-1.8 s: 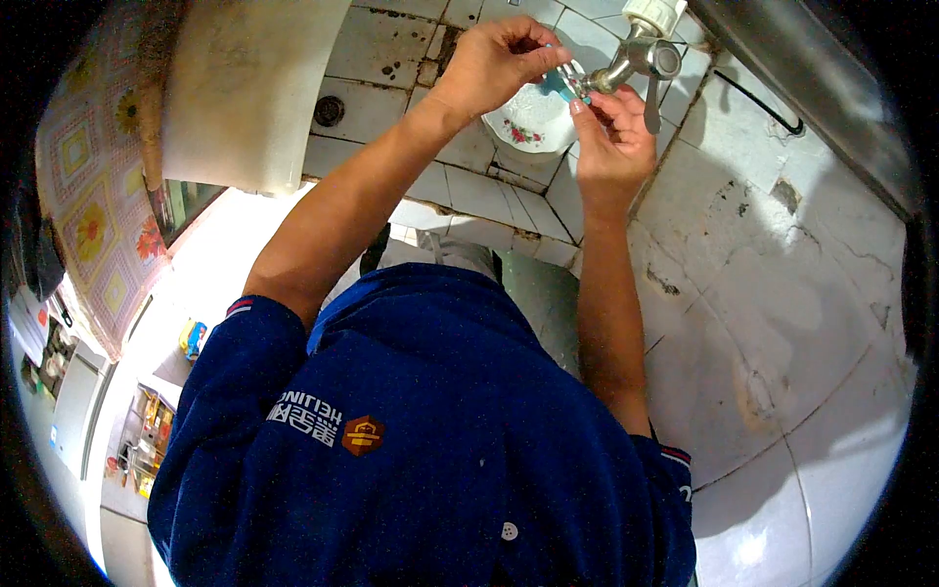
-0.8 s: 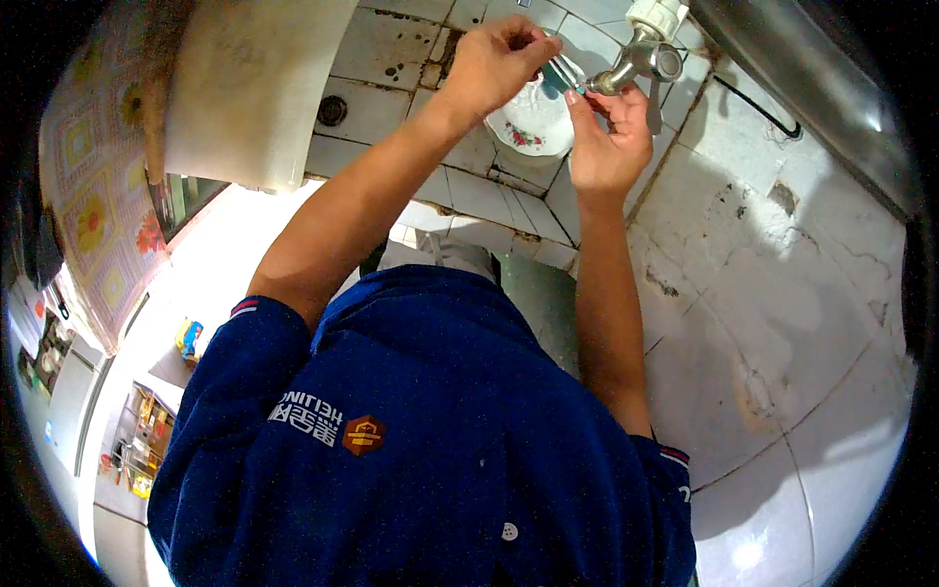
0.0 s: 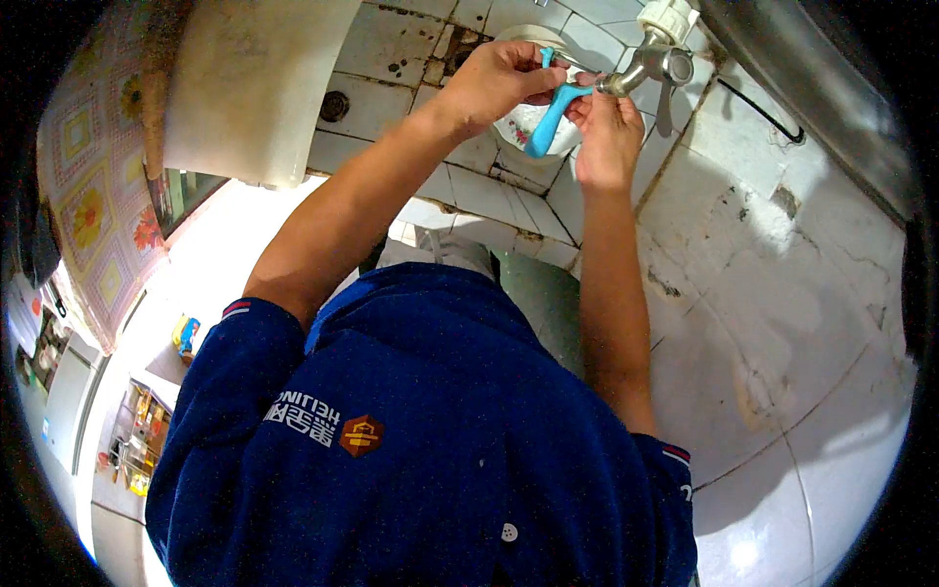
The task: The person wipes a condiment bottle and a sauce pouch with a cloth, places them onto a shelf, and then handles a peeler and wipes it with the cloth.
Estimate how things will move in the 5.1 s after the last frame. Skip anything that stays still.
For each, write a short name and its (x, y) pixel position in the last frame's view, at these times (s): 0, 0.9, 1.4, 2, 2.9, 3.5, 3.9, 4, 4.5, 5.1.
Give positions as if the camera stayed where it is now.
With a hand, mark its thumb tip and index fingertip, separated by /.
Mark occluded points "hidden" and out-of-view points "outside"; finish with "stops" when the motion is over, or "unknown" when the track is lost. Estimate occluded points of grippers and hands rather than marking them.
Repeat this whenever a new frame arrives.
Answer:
turquoise Y-shaped peeler: (559, 98) (546, 90) (485, 143) (140, 352) outside hidden hidden hidden hidden hidden
left hand: (560, 70)/(560, 77) (543, 74)/(544, 76) (466, 139)/(464, 117) (72, 353)/(94, 297) outside/(170, 557) unknown
right hand: (596, 80)/(583, 78) (634, 131)/(652, 111) (498, 169)/(527, 131) (193, 371)/(214, 346) outside unknown

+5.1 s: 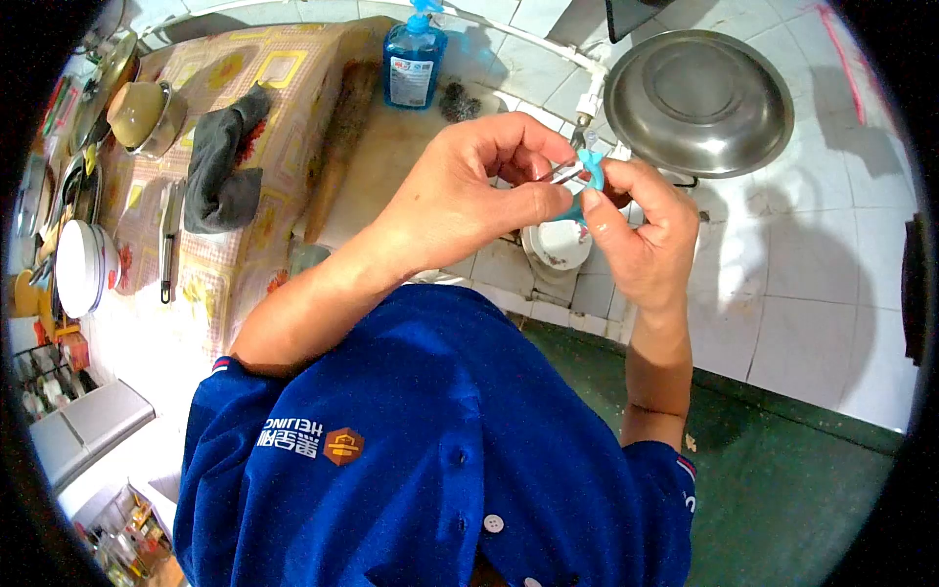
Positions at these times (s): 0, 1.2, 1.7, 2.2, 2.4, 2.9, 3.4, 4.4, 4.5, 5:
turquoise Y-shaped peeler: (587, 182) (561, 221) (563, 192) (568, 184) (565, 186) (558, 178) (564, 184) (546, 191) (550, 192) (557, 184)
left hand: (559, 200)/(566, 171) (531, 178)/(546, 177) (532, 200)/(542, 181) (554, 186)/(546, 184) (553, 185)/(541, 184) (538, 187)/(533, 188) (550, 208)/(542, 177) (506, 162)/(533, 170) (507, 162)/(535, 170) (520, 161)/(536, 168)
right hand: (586, 195)/(593, 176) (576, 203)/(569, 195) (584, 204)/(589, 184) (567, 203)/(578, 174) (565, 203)/(573, 171) (557, 196)/(566, 168) (583, 185)/(583, 164) (560, 170)/(558, 176) (566, 170)/(561, 179) (567, 217)/(558, 209)

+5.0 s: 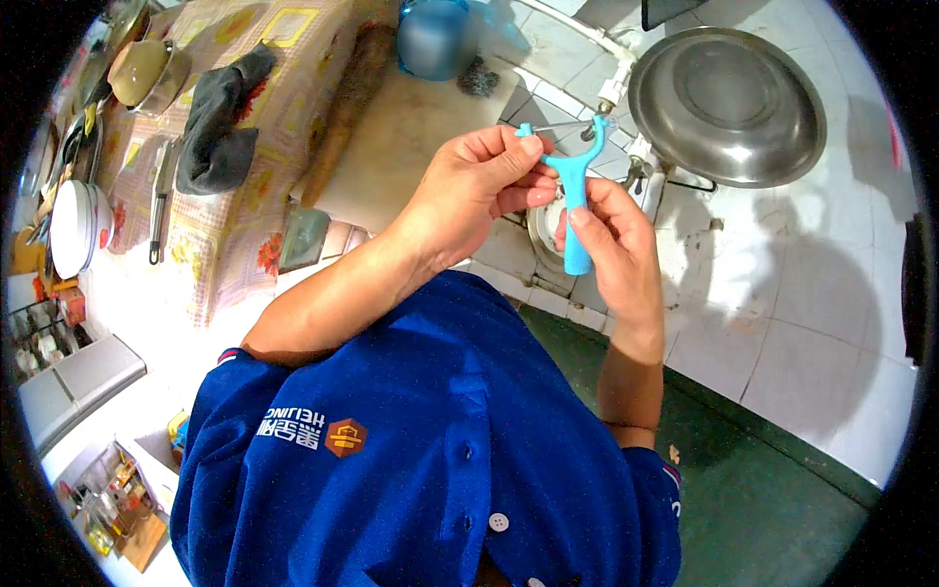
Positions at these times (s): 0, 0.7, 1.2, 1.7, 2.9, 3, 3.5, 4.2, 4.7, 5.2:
turquoise Y-shaped peeler: (571, 170) (603, 190) (628, 215) (606, 206) (541, 159) (545, 165) (567, 170) (555, 162) (529, 138) (519, 134)
left hand: (531, 140)/(549, 151) (594, 197)/(587, 176) (620, 228)/(612, 174) (598, 212)/(592, 153) (493, 138)/(526, 146) (498, 143)/(533, 144) (503, 147)/(550, 147) (509, 159)/(546, 140) (511, 132)/(537, 125) (533, 159)/(525, 184)
right hand: (577, 209)/(568, 198) (601, 228)/(605, 211) (629, 250)/(635, 230) (601, 246)/(614, 228) (546, 227)/(560, 190) (554, 229)/(567, 194) (566, 234)/(586, 204) (562, 227)/(580, 197) (556, 224)/(597, 173) (541, 200)/(566, 171)

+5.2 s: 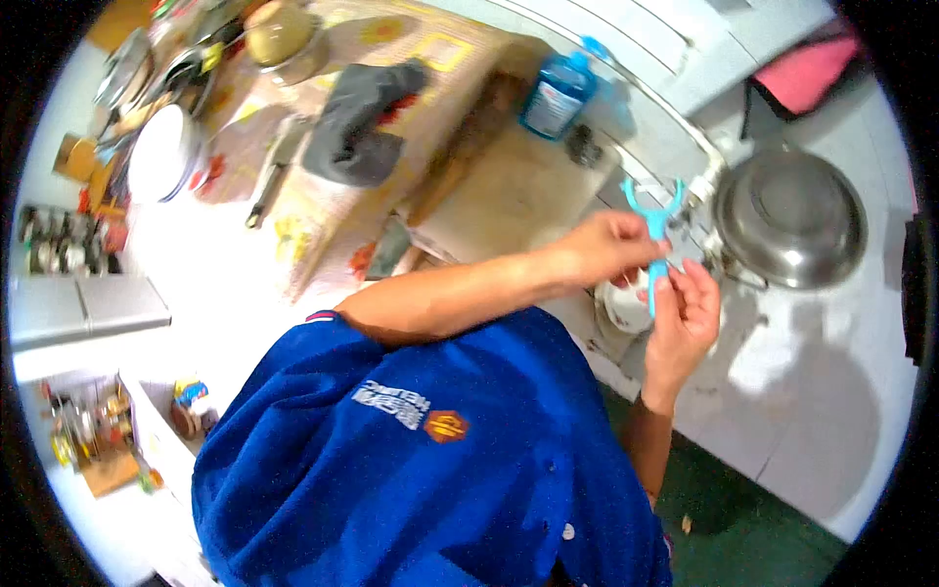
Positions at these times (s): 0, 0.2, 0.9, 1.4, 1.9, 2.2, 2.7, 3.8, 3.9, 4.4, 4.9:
turquoise Y-shaped peeler: (656, 223) (623, 222) (496, 250) (529, 151) (638, 176) (663, 170) (682, 169) (635, 156) (641, 162) (637, 167) (666, 229)
gray cloth with yellow underside: (357, 125) (357, 125) (357, 124) (609, 226) (595, 240) (608, 227) (623, 226) (642, 193) (644, 192) (670, 224) (658, 236)
left hand: (664, 247)/(649, 264) (634, 231)/(617, 245) (497, 203)/(503, 204) (535, 176)/(549, 173) (604, 214)/(618, 182) (615, 234)/(601, 209) (629, 192)/(635, 173) (630, 220)/(624, 187) (636, 226)/(634, 190) (627, 180)/(635, 195) (648, 223)/(638, 268)
right hand: (662, 279)/(682, 260) (651, 257)/(656, 245) (361, 94)/(383, 103) (615, 227)/(634, 185) (638, 196)/(652, 192) (665, 182)/(653, 181) (697, 191)/(672, 189) (655, 197)/(680, 164) (666, 192)/(684, 164) (683, 230)/(670, 203) (702, 224)/(681, 197)

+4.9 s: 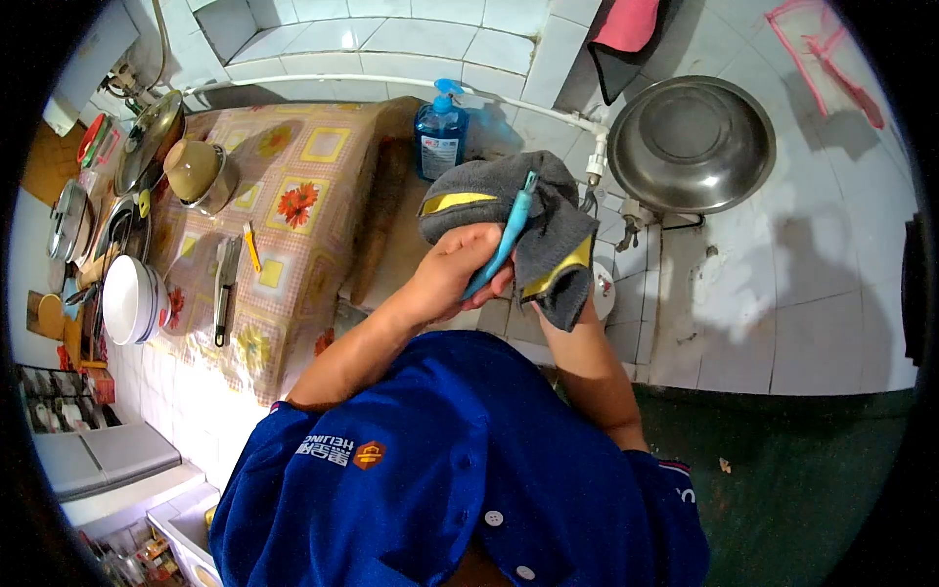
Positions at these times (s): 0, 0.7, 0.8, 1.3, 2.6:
turquoise Y-shaped peeler: (516, 220) (492, 239) (493, 240) (492, 237) (484, 234)
gray cloth with yellow underside: (540, 227) (554, 211) (557, 199) (545, 201) (529, 219)
left hand: (494, 224)/(510, 263) (465, 243)/(490, 300) (471, 247)/(492, 303) (484, 255)/(497, 296) (480, 241)/(502, 286)
right hand: (559, 199)/(532, 187) (565, 194)/(566, 168) (564, 198)/(575, 166) (535, 194)/(566, 161) (549, 203)/(534, 189)

